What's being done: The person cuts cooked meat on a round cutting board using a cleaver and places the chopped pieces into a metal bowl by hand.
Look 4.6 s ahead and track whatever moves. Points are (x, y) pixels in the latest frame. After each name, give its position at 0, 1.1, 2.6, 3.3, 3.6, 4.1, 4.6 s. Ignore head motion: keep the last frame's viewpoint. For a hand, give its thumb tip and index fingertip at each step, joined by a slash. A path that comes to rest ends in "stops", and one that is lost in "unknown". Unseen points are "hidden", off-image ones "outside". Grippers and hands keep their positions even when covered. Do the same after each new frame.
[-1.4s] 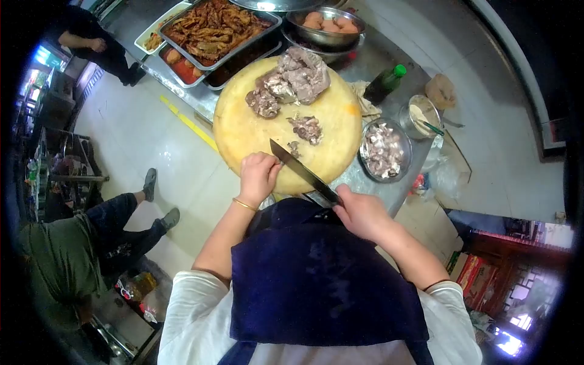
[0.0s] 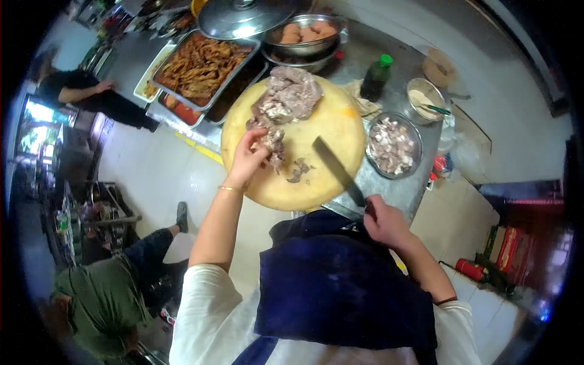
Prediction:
dark steel cleaver: (339, 172) (303, 175) (297, 172) (266, 149) (309, 163) (305, 165) (297, 170)
small chunk of cooked meat: (272, 148) (281, 181) (289, 178) (289, 177) (292, 172) (291, 173) (290, 177)
left hand: (268, 150)/(266, 136) (285, 181)/(273, 175) (285, 174)/(280, 170) (285, 175)/(281, 170) (288, 173)/(285, 167) (282, 177)/(283, 173) (278, 181)/(281, 175)
right hand: (365, 216)/(368, 202) (339, 208)/(340, 193) (331, 208)/(334, 193) (299, 180)/(305, 167) (338, 198)/(344, 186) (347, 193)/(348, 178) (339, 191)/(343, 178)

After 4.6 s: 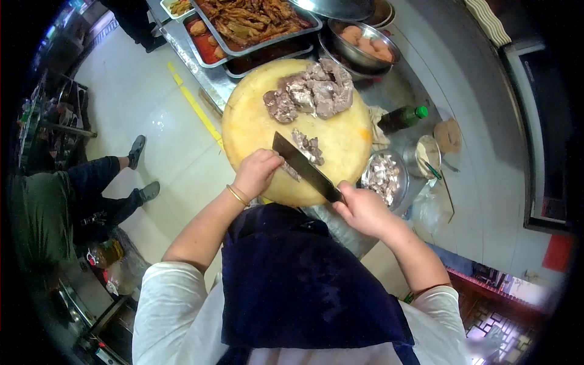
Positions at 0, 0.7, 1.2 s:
dark steel cleaver: (305, 167) (270, 139) (320, 181)
left hand: (275, 167)/(282, 162) (274, 171)/(279, 164) (288, 179)/(287, 172)
right hand: (337, 206)/(346, 195) (301, 178)/(307, 167) (340, 226)/(348, 214)

